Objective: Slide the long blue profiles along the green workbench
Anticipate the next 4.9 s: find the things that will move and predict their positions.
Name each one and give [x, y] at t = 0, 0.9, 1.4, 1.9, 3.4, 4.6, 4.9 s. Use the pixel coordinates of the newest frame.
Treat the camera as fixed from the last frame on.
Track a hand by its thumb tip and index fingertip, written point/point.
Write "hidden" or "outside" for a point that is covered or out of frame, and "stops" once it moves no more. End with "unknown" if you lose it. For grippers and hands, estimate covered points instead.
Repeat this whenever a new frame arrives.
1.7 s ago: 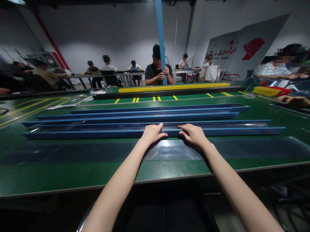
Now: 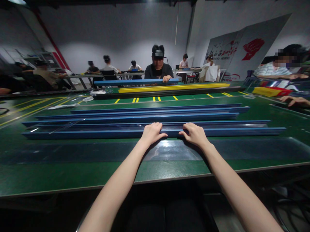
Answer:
long blue channel profile: [159, 132] [160, 132] [160, 131] [160, 131] [169, 132] [175, 131] [175, 132]
right hand: [180, 132]/[184, 132] [180, 132]/[184, 132] [181, 132]/[184, 132] [173, 134]/[176, 132] [183, 131]/[186, 131] stops

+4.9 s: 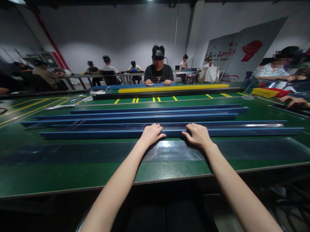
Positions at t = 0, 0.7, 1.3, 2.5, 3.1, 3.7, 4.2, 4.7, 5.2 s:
long blue channel profile: [175, 132] [175, 132] [180, 131] stops
right hand: [183, 132]/[187, 132] [176, 132]/[180, 132] [182, 131]/[187, 133] [176, 132]/[176, 130] stops

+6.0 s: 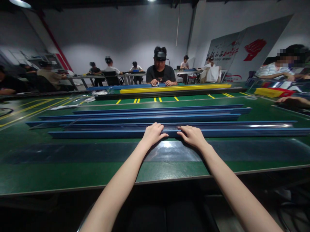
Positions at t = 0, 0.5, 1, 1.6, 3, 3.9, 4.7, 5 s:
long blue channel profile: [183, 132] [183, 132] [183, 132] [183, 132] [184, 132] [191, 132] [193, 132] [198, 132]
right hand: [178, 132]/[178, 130] [178, 132]/[179, 130] [178, 132]/[179, 130] [178, 132]/[178, 130] [176, 131]/[179, 133] [176, 133]/[180, 133] [176, 133]/[179, 133] [181, 131]/[184, 132]

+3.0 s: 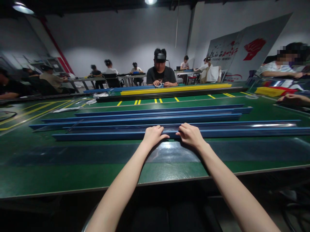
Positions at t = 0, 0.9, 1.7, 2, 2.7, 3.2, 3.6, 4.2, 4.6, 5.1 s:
long blue channel profile: [185, 133] [192, 133] [194, 132] [199, 132] [200, 132] [202, 132] [202, 131] [195, 131] [194, 131] [192, 133]
right hand: [177, 132]/[180, 134] [178, 134]/[181, 133] [177, 133]/[180, 134] [182, 132]/[186, 133] [183, 132]/[187, 133] [183, 133]/[186, 132] [182, 132]/[185, 132] [181, 132]/[184, 132] [182, 135]/[184, 133] [182, 135]/[182, 133]

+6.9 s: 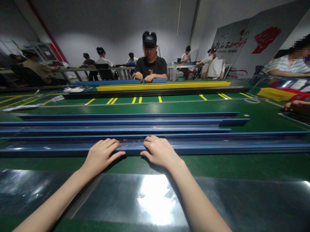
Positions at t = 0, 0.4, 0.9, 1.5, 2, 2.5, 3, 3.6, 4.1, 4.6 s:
long blue channel profile: [159, 146] [159, 146] [158, 146] [157, 145] [156, 145] [158, 146] [158, 147] [146, 147] stops
left hand: [124, 153]/[120, 148] [124, 152]/[120, 148] [119, 153]/[116, 147] [114, 154]/[112, 147] [115, 154]/[113, 147] [116, 153]/[114, 147] [117, 154]/[116, 148] [108, 155]/[106, 147] stops
right hand: [141, 153]/[146, 151] [141, 153]/[146, 150] [141, 153]/[146, 150] [140, 154]/[146, 150] [138, 152]/[141, 151] [138, 152]/[142, 151] [139, 151]/[140, 146] [116, 151]/[127, 148] stops

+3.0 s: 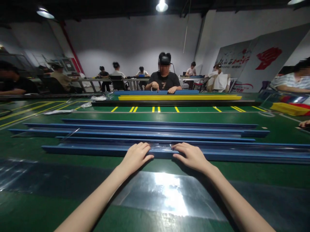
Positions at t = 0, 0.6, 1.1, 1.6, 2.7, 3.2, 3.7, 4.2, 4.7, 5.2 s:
long blue channel profile: [190, 151] [181, 151] [180, 151] [181, 152] [179, 152] [182, 153] [185, 157] [185, 159] stops
left hand: [153, 156]/[150, 151] [143, 157]/[141, 150] [143, 156]/[140, 151] [143, 156]/[140, 151] [143, 156]/[141, 150] [143, 156]/[141, 150] [142, 157]/[139, 153] stops
right hand: [174, 154]/[171, 150] [156, 153]/[161, 151] [153, 153]/[157, 152] [155, 153]/[158, 152] [154, 153]/[156, 151] [153, 153]/[158, 152] [152, 153]/[159, 155] stops

